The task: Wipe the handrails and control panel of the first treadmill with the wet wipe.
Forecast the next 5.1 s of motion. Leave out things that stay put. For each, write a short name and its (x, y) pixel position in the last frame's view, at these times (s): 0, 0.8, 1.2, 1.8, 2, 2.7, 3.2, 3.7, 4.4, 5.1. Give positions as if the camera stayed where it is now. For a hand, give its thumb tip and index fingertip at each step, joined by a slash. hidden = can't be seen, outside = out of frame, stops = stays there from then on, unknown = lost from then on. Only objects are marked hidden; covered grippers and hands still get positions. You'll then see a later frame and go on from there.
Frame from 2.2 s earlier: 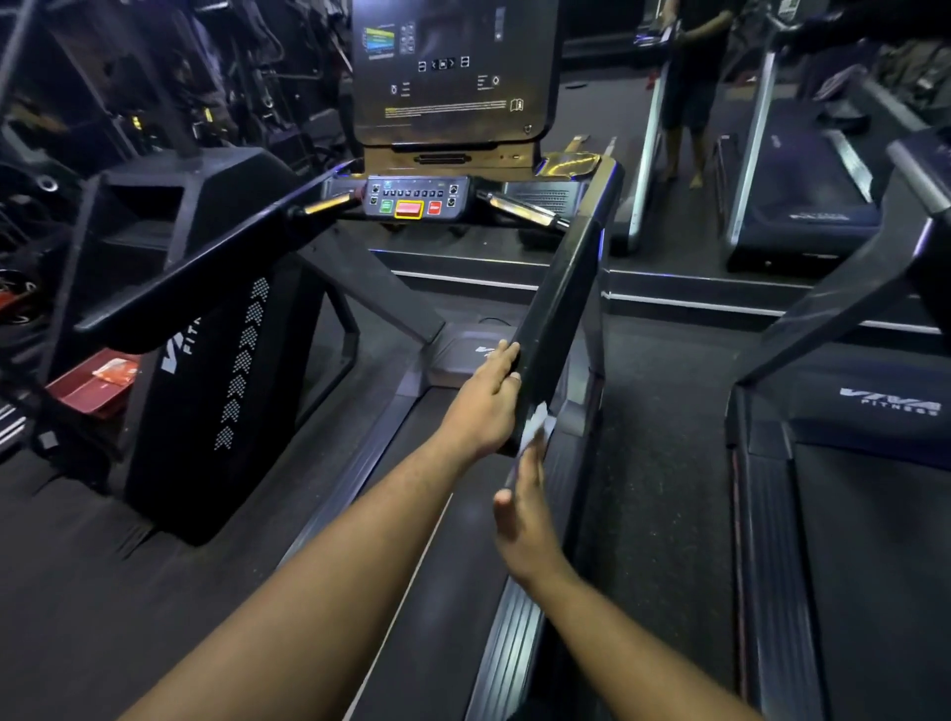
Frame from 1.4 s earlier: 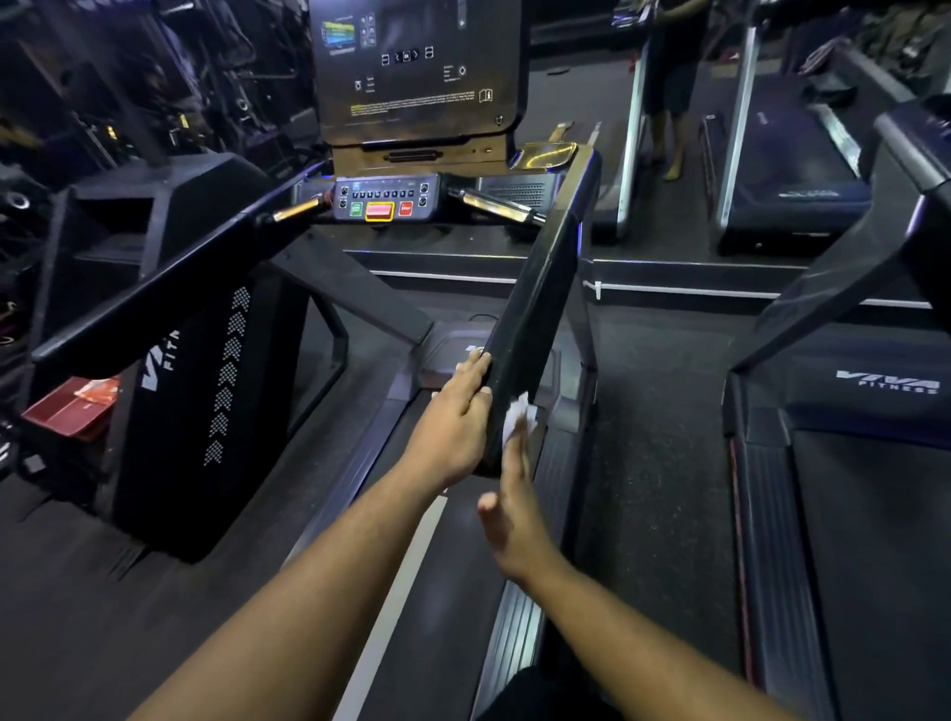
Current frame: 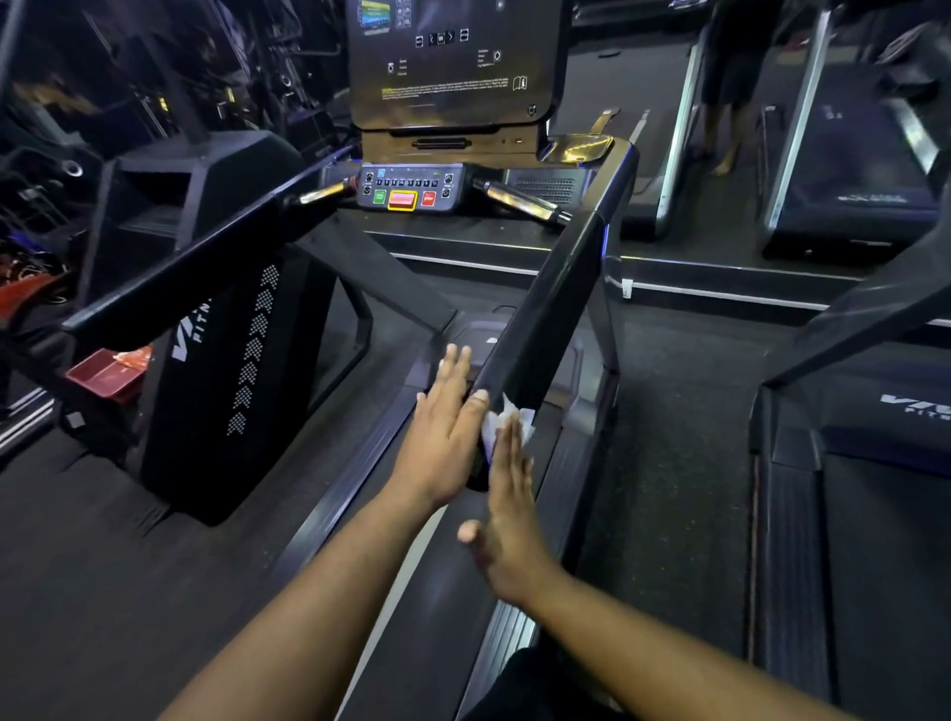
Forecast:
white wet wipe: (507, 425) (538, 356) (570, 315) (547, 317) (549, 310) (564, 266) (557, 270) (587, 268) (578, 285) (606, 220)
left hand: (477, 392)/(465, 346) (497, 379)/(487, 342) (521, 366)/(504, 326) (515, 351)/(506, 313) (522, 351)/(504, 313) (523, 347)/(500, 313) (519, 350)/(498, 312) (517, 352)/(502, 315) (528, 328)/(518, 282) (547, 308)/(538, 266)
right hand: (458, 525)/(501, 421) (503, 398)/(537, 351) (542, 326)/(566, 304) (527, 353)/(537, 309) (536, 369)/(541, 301) (534, 321)/(545, 256) (536, 326)/(543, 264) (562, 282)/(582, 270) (554, 314)/(565, 292) (580, 257)/(597, 223)

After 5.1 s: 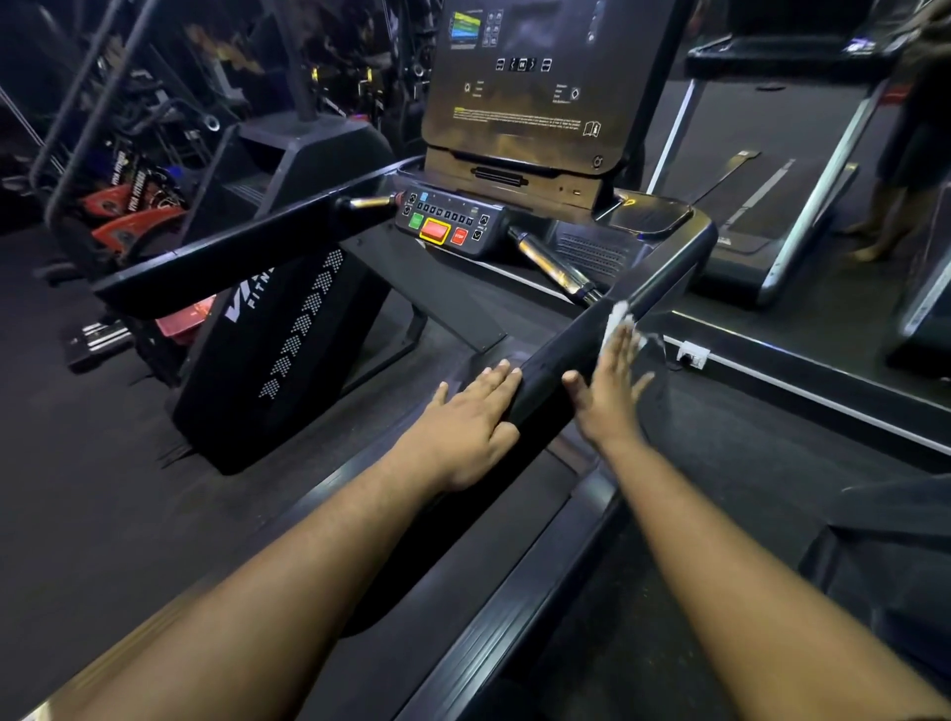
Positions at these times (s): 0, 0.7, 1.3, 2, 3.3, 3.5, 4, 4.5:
white wet wipe: (620, 327) (589, 314) (418, 457) (387, 551) (501, 466) (553, 395) (586, 347) (614, 292)
left hand: (505, 422)/(516, 364) (483, 451)/(486, 386) (360, 529)/(365, 451) (330, 512)/(347, 432) (448, 478)/(460, 414) (476, 464)/(484, 401) (497, 436)/(503, 373) (517, 418)/(520, 358)
right hand: (566, 370)/(618, 322) (549, 358)/(577, 305) (363, 559)/(427, 431) (287, 662)/(416, 522) (452, 507)/(517, 450) (503, 425)/(563, 389) (548, 379)/(591, 351) (584, 326)/(604, 281)

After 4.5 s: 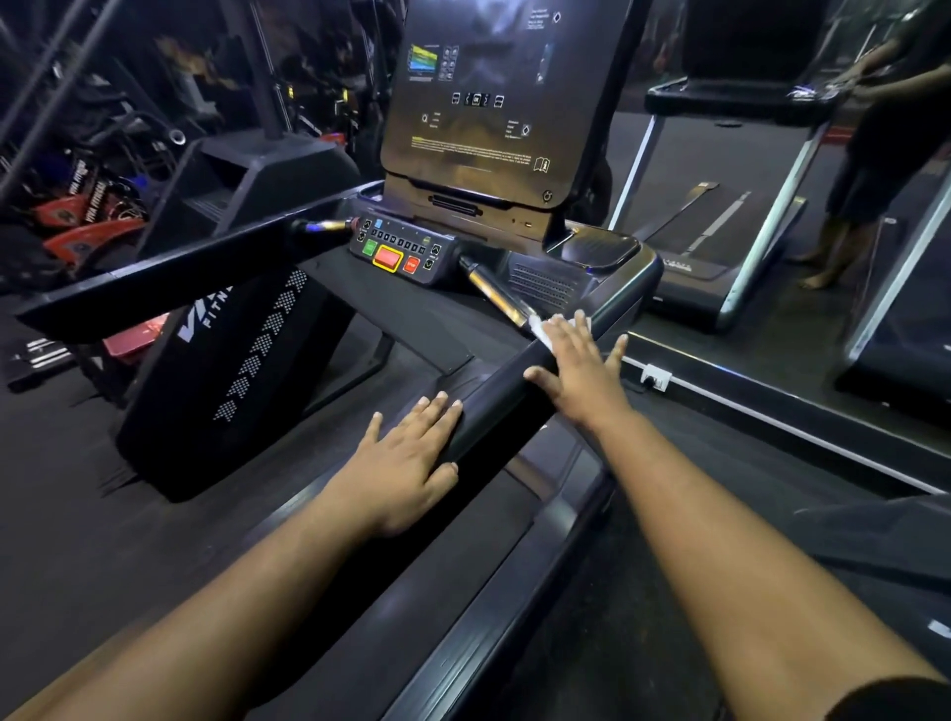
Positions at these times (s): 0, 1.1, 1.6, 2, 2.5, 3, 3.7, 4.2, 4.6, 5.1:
white wet wipe: (554, 329) (221, 606) outside (7, 537) (164, 299) (178, 168) (308, 74) outside outside outside
left hand: (451, 460)/(456, 397) (190, 627)/(231, 566) (68, 719)/outside outside/(14, 540) (157, 327)/(157, 307) (164, 174)/(186, 195) (298, 76)/(299, 79) (441, 14)/(451, 9) (484, 26)/outside (487, 45)/outside
right hand: (523, 364)/(547, 317) outside/(228, 562) outside/(87, 624) (23, 536)/(23, 538) (162, 288)/(173, 298) (162, 192)/(172, 171) (306, 73)/(325, 65) outside outside outside

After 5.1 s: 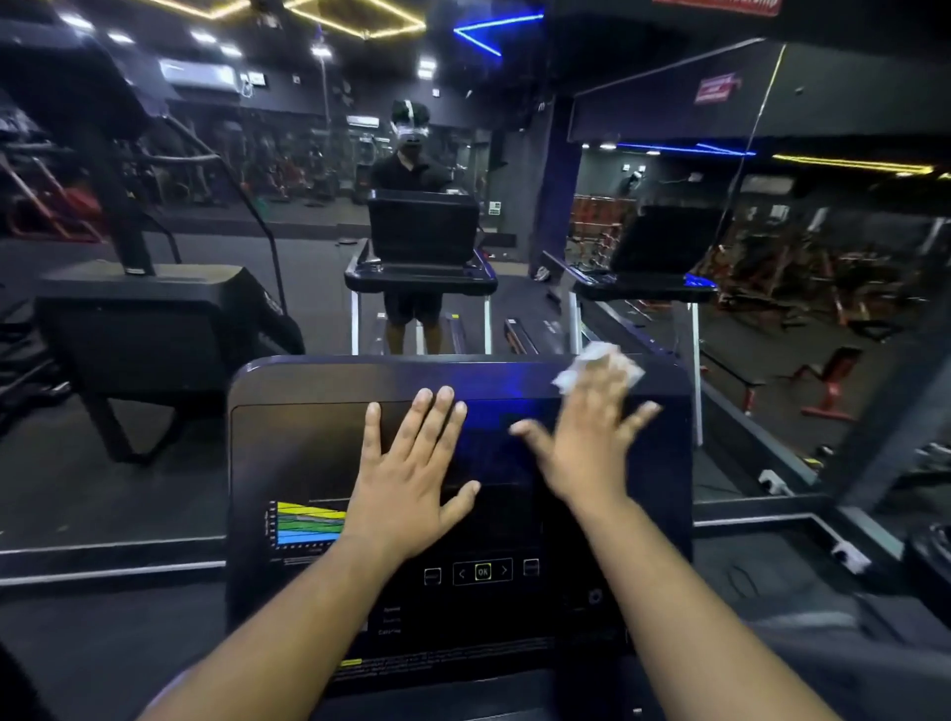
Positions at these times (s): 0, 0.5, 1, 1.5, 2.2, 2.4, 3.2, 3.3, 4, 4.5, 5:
white wet wipe: (599, 369) (633, 371) (608, 373) (277, 377) (567, 372) (680, 374) (657, 417) (564, 429) (591, 561) (566, 612) (533, 595)
left hand: (469, 480)/(449, 405) (469, 481)/(450, 404) (474, 481)/(451, 403) (314, 530)/(258, 457) (414, 499)/(372, 420) (425, 499)/(383, 419) (430, 510)/(397, 434) (437, 516)/(409, 438) (448, 521)/(431, 445) (478, 526)/(464, 454) (478, 527)/(464, 454)
right hand: (512, 417)/(591, 356) (547, 428)/(623, 359) (526, 437)/(597, 362) (243, 494)/(261, 369) (506, 451)/(557, 358) (603, 424)/(670, 366) (570, 475)/(633, 414) (488, 519)/(547, 427) (527, 651)/(575, 579) (528, 714)/(561, 616) (495, 712)/(531, 590)

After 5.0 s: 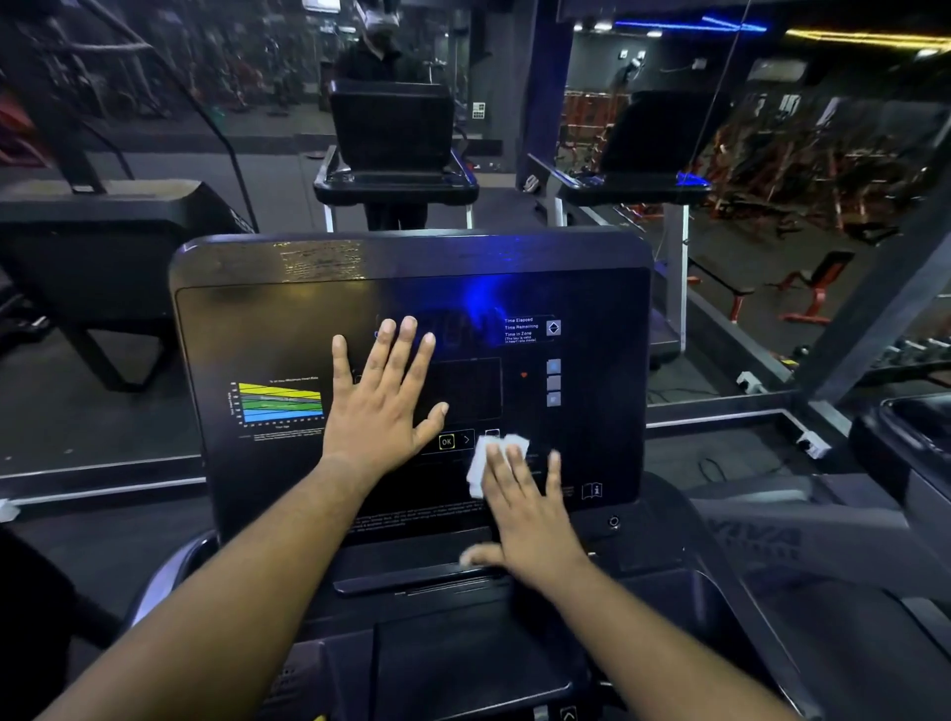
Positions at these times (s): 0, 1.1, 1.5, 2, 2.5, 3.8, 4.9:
white wet wipe: (496, 464) (627, 300) (621, 473) (614, 381) (632, 277) (540, 516) (215, 310)
left hand: (439, 402)/(421, 334) (440, 402)/(423, 335) (439, 402)/(422, 335) (438, 402)/(421, 335) (438, 403)/(421, 335) (351, 505)/(321, 440) (171, 432)/(149, 374)
right hand: (461, 556)/(495, 460) (556, 366)/(613, 302) (566, 537)/(605, 486) (554, 438)/(607, 375) (558, 339)/(627, 268) (540, 607)/(540, 526) (204, 420)/(205, 299)

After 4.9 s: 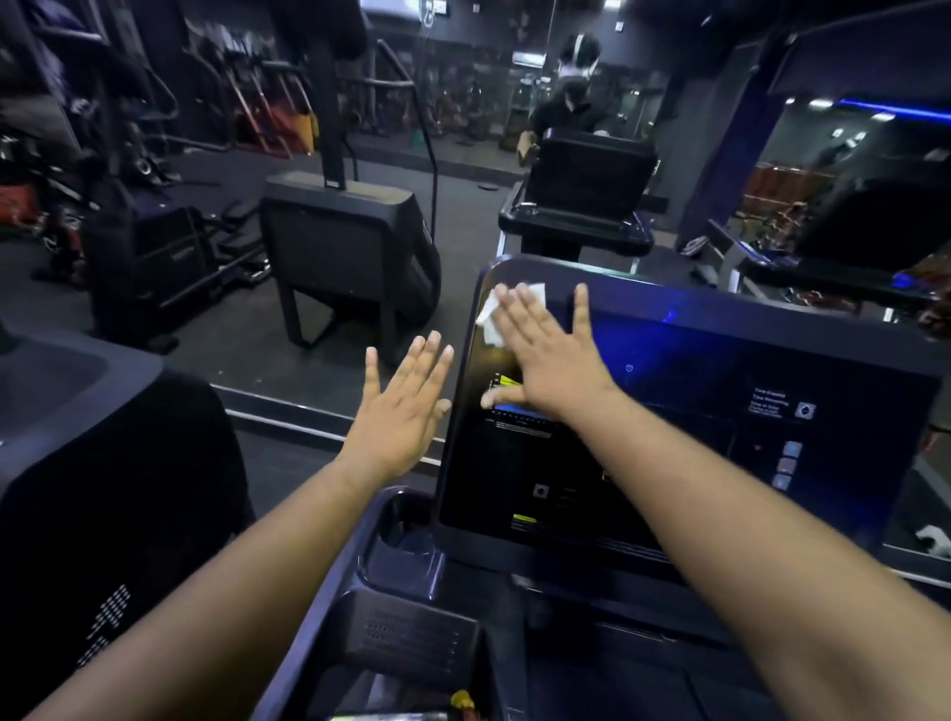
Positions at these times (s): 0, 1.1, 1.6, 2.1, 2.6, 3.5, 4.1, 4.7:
white wet wipe: (510, 312) (497, 439) (563, 320) (533, 519) (555, 476) (584, 541) (615, 518) (704, 389)
left hand: (441, 398)/(442, 348) (450, 442)/(454, 384) (479, 434)/(486, 374) (491, 438)/(495, 376) (510, 443)/(513, 380) (544, 445)/(547, 381) (563, 457)/(568, 391) (591, 462)/(598, 394)
right hand: (477, 397)/(500, 301) (475, 543)/(491, 439) (527, 403)/(554, 312) (552, 612)/(526, 511) (540, 581)/(552, 476) (601, 640)/(581, 536) (605, 626)/(612, 519) (641, 477)/(686, 384)

